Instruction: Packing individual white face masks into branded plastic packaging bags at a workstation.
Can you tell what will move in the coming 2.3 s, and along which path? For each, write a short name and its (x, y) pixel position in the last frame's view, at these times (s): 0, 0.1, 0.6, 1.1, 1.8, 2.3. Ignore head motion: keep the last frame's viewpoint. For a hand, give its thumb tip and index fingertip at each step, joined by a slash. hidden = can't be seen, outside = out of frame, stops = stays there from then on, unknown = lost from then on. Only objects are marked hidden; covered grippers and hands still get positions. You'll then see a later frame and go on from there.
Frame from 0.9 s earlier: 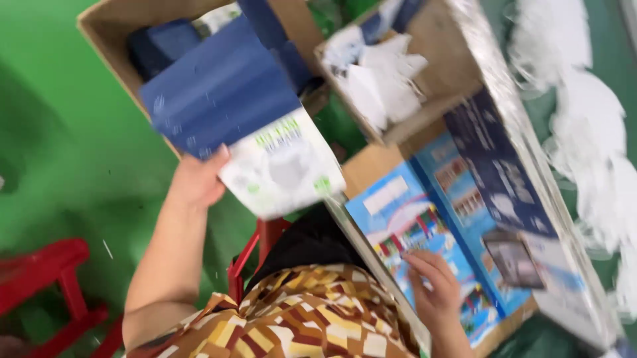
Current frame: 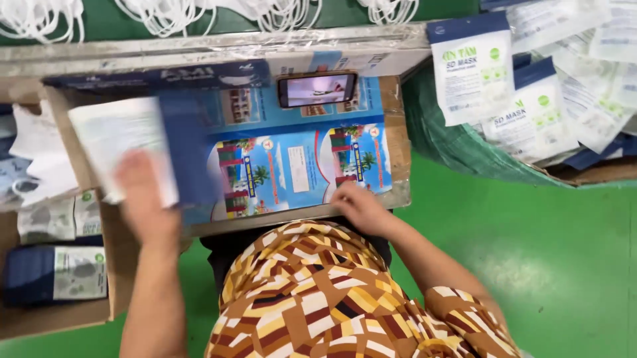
stack of blue and white mask packaging bags: (146, 149) (189, 154) (181, 148) (170, 140) stops
bundle of white face masks: (389, 8) (389, 8) (389, 8) outside (331, 120) (287, 163)
left hand: (155, 187)/(142, 163) (184, 182)/(186, 149) (222, 198)/(199, 160) (368, 7)/outside (307, 140)/(303, 107) (277, 169)/(288, 130)
right hand: (332, 214)/(335, 211) (346, 195)/(348, 194) (393, 147)/(397, 145) (411, 171)/(413, 168) (344, 129)/(340, 107) (283, 181)/(289, 138)

